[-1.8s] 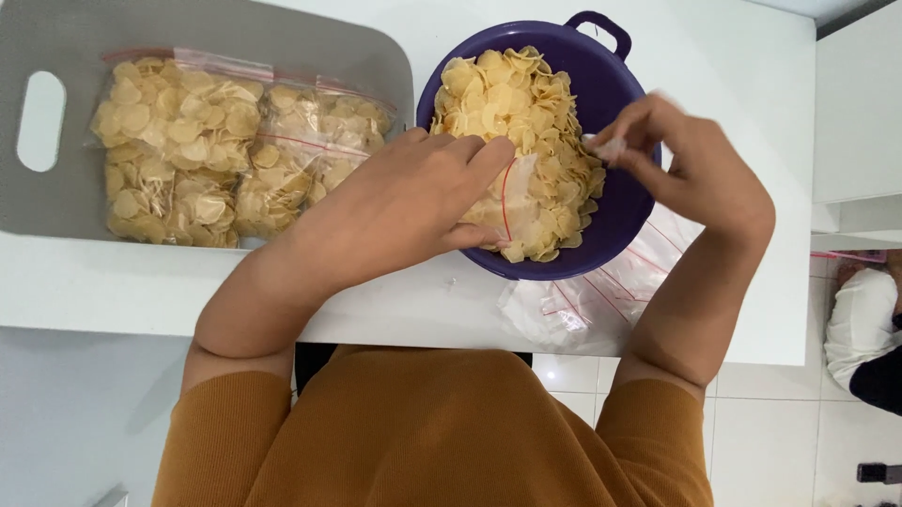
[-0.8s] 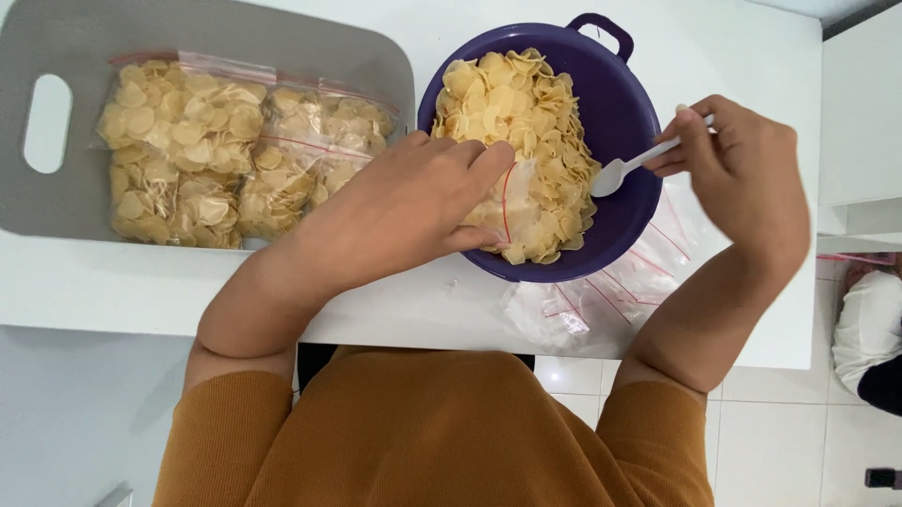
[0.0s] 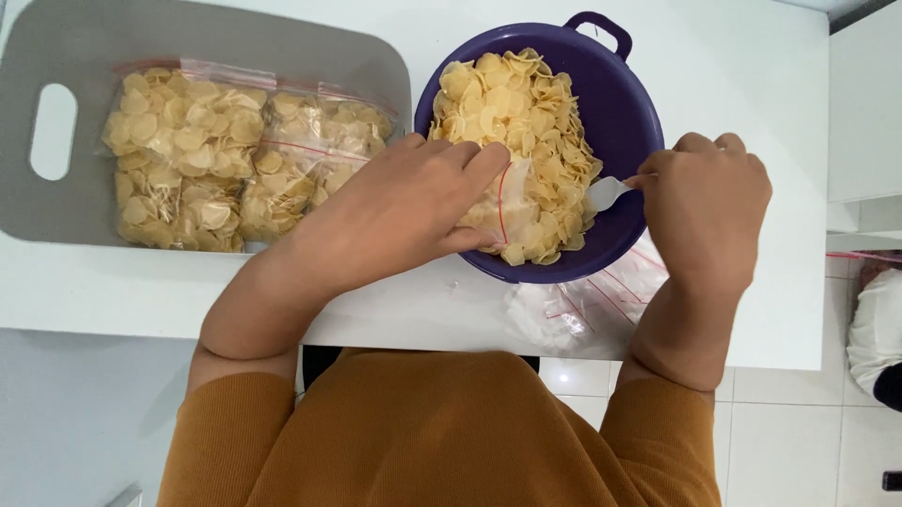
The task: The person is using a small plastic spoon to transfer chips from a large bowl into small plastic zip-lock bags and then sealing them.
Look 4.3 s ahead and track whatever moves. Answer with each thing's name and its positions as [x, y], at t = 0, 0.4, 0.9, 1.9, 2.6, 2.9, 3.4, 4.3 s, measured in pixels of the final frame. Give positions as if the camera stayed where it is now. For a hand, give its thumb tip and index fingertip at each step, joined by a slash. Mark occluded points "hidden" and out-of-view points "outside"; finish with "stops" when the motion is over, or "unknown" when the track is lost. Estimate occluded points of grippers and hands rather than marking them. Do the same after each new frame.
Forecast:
white plastic spoon: [623, 187] [630, 165] [606, 163] [648, 143] [628, 147] [607, 142] [586, 145] [566, 174]
small zip-lock bag of chips: [496, 207] [497, 208] [498, 210] [496, 185] [497, 196] [495, 195] [495, 193] [498, 181]
left hand: [495, 242]/[476, 190] [500, 249]/[479, 188] [502, 250]/[483, 187] [506, 225]/[476, 169] [498, 233]/[481, 175] [494, 231]/[481, 176] [488, 231]/[481, 174] [507, 215]/[487, 157]
right hand: [642, 166]/[647, 174] [645, 154]/[644, 154] [626, 149]/[617, 148] [682, 141]/[702, 130] [643, 136]/[646, 136] [627, 126]/[620, 130] [602, 133]/[599, 132] [589, 165]/[597, 157]

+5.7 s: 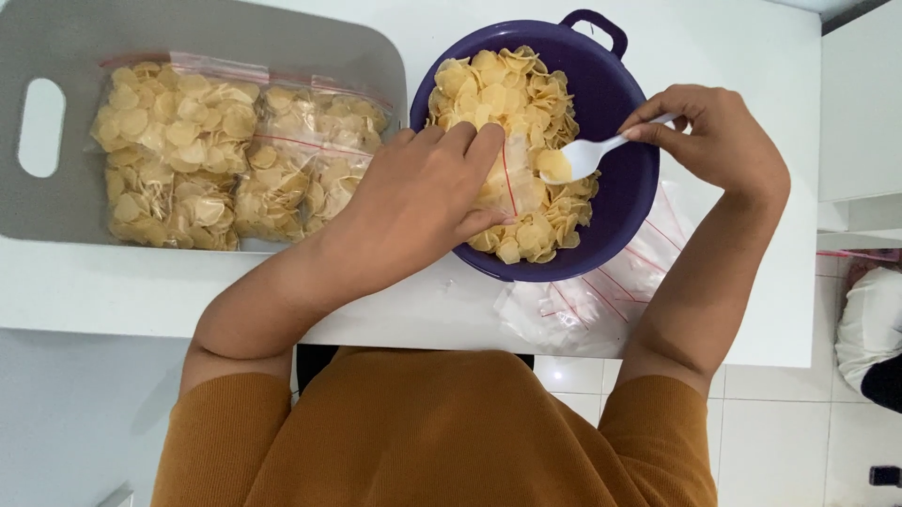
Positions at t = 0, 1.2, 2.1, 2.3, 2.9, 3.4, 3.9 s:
white plastic spoon: [606, 145] [599, 148] [618, 130] [623, 138] [613, 154] [577, 169] [591, 142]
right hand: [629, 130]/[623, 130] [627, 134]/[631, 135] [636, 118]/[639, 122] [640, 125]/[642, 126] [630, 142]/[627, 139] [593, 157]/[590, 151] [615, 129]/[610, 124]

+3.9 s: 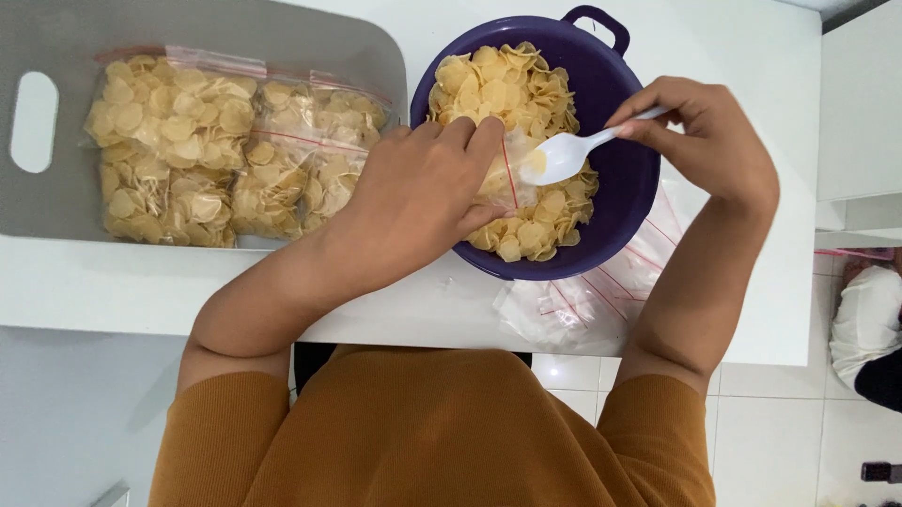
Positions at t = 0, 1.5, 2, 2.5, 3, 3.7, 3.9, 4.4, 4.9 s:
white plastic spoon: [592, 141] [616, 149] [596, 166] [608, 148] [572, 146] [557, 165] [595, 142] [634, 104] [621, 157]
right hand: [616, 127]/[611, 123] [635, 137]/[632, 138] [616, 151]/[608, 147] [630, 132]/[627, 129] [595, 136]/[609, 134] [605, 150]/[609, 148] [639, 138]/[658, 124] [654, 84]/[663, 95] [637, 143]/[638, 144]

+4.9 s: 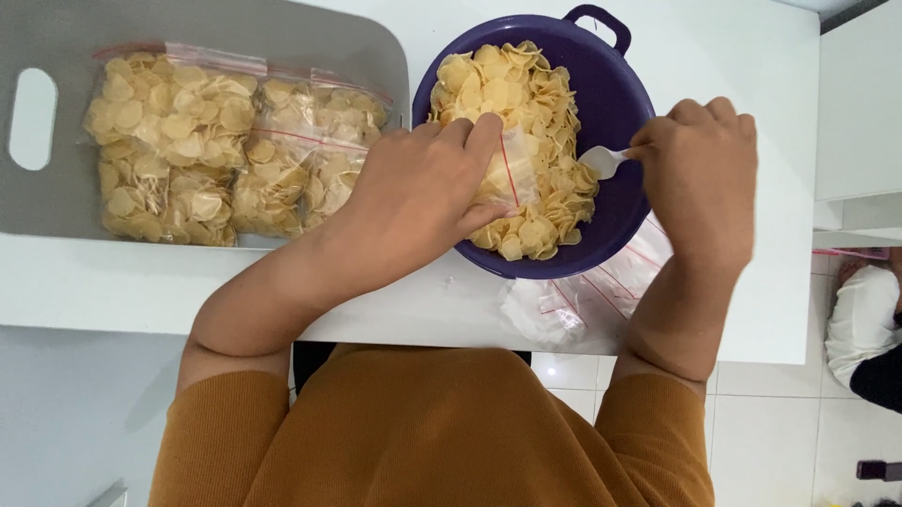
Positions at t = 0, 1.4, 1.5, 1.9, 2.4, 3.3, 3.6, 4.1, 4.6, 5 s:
white plastic spoon: [620, 156] [596, 153] [599, 151] [608, 147] [643, 127] [627, 183] [619, 181] [595, 173] [607, 153] [621, 139]
right hand: [636, 143]/[637, 143] [621, 139]/[613, 137] [627, 135]/[620, 132] [643, 131]/[646, 132] [673, 115]/[685, 119] [647, 171]/[644, 172] [636, 165]/[627, 167] [613, 156]/[606, 156] [634, 132]/[629, 131] [658, 118]/[657, 120]

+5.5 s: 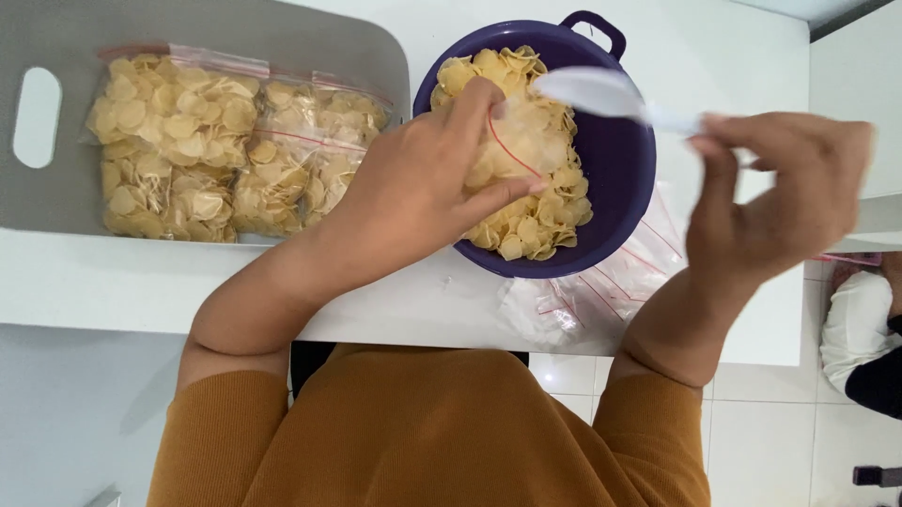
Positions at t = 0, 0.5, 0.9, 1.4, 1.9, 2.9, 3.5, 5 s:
white plastic spoon: [651, 115] [604, 139] [604, 167] [591, 186] stops
small zip-lock bag of chips: [502, 149] [450, 122] [457, 111] [479, 123] [559, 142] [512, 243] [429, 327] [424, 305]
left hand: [546, 186]/[490, 131] [442, 49]/[456, 4] [505, 100]/[462, 10] [530, 129]/[490, 29] [562, 200]/[508, 26] [492, 347]/[495, 231] [423, 363]/[437, 316] [416, 360]/[416, 267]
right hand: [705, 118]/[719, 122] [617, 146]/[629, 129] [612, 174]/[649, 95] [604, 185]/[640, 129] [565, 202]/[577, 118] [488, 311]/[507, 176] [434, 341]/[437, 285] [424, 329]/[450, 253]

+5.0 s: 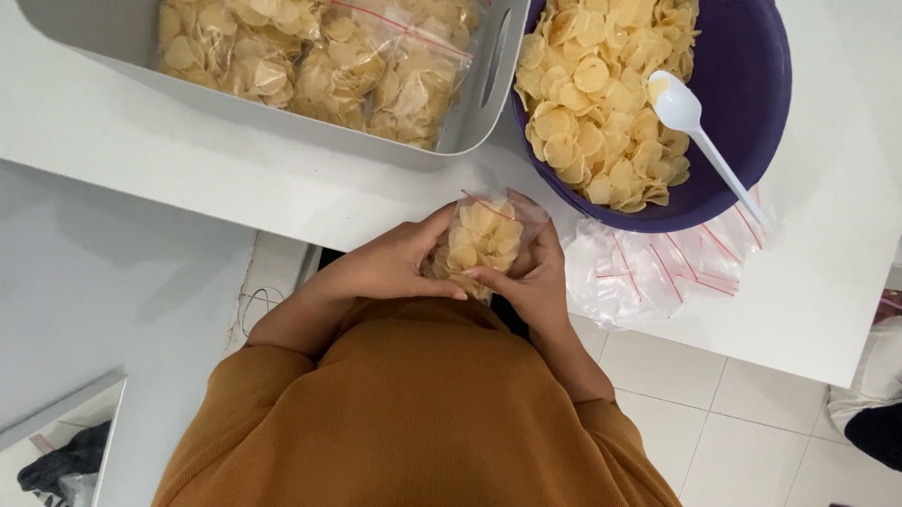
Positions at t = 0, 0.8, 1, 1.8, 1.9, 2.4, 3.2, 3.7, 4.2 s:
left hand: [465, 299]/[481, 200] [477, 304]/[490, 200] [478, 299]/[492, 193] [472, 289]/[487, 204] [472, 291]/[490, 210] [474, 297]/[490, 202] [506, 227]/[507, 213] [508, 231]/[509, 216] [508, 237]/[508, 225]
right hand: [475, 269]/[518, 193] [480, 258]/[518, 204] [524, 239]/[522, 233] [535, 234]/[519, 232] [531, 234]/[515, 239] [523, 246]/[523, 230] [514, 235]/[515, 226] stops

